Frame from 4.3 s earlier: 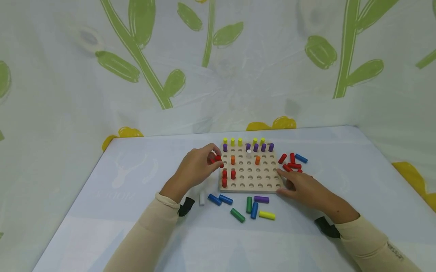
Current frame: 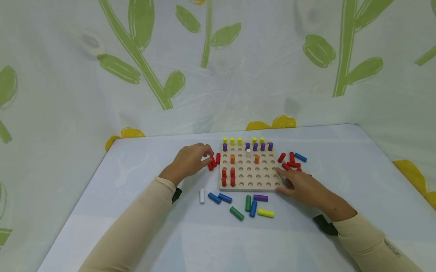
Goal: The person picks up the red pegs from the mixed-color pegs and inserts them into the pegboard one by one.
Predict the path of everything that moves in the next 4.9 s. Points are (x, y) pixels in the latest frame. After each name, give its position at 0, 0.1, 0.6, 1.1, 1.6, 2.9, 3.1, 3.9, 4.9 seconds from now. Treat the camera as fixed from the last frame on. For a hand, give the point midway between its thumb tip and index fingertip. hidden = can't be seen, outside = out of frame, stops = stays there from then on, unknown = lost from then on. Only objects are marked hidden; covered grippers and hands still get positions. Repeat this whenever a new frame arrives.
red peg: (208, 152) (208, 152) (208, 152) (210, 152) (210, 152) (208, 149) (210, 149) (223, 154) (236, 167)
left hand: (210, 159) (210, 159) (207, 153) (209, 153) (209, 154) (209, 152) (211, 152) (225, 156) (239, 170)

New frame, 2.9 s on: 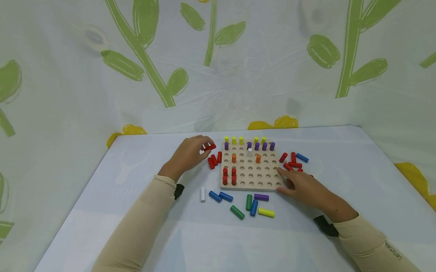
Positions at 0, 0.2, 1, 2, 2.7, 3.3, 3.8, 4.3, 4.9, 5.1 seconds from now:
red peg: (210, 147) (212, 148) (225, 153) (238, 166) (242, 171) stops
left hand: (211, 150) (213, 151) (227, 155) (240, 169) (243, 174) stops

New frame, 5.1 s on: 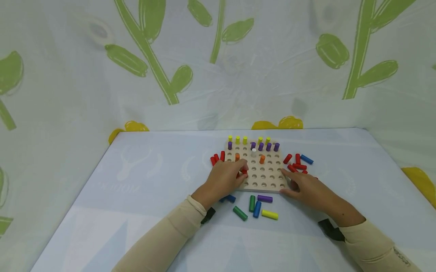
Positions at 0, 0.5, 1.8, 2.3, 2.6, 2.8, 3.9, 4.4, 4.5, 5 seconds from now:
left hand: (247, 175) (247, 176) (236, 162) (223, 155) (216, 156) (214, 157) (213, 162) stops

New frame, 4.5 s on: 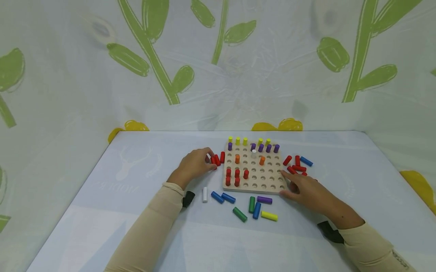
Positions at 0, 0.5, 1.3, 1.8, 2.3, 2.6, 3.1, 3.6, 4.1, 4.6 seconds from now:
red peg: (213, 162) (215, 161) (215, 157) (221, 155) (228, 157) (231, 161) (235, 167) (241, 172) (244, 176) (244, 179)
left hand: (213, 164) (215, 165) (216, 160) (224, 156) (231, 160) (234, 164) (237, 172) (242, 175) (246, 181) (246, 185)

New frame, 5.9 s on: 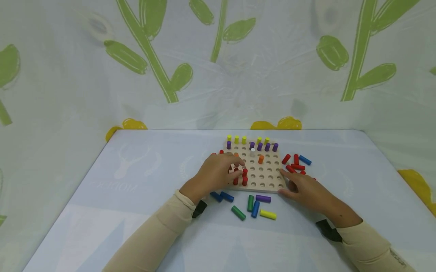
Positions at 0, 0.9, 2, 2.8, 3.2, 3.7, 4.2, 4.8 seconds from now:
red peg: (215, 157) (215, 157) (215, 157) (216, 159) (217, 160) (221, 152) (244, 153) (254, 165)
left hand: (242, 171) (215, 155) (215, 161) (217, 163) (218, 162) (222, 154) (244, 155) (255, 167)

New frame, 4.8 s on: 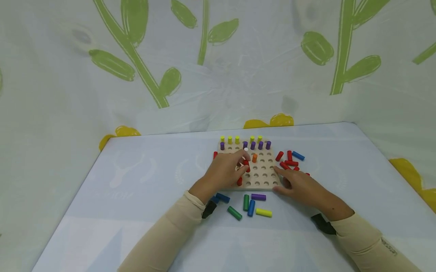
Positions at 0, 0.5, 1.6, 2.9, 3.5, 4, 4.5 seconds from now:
left hand: (248, 166) (248, 169) (247, 172) (248, 164) (226, 152) (219, 153) (216, 155)

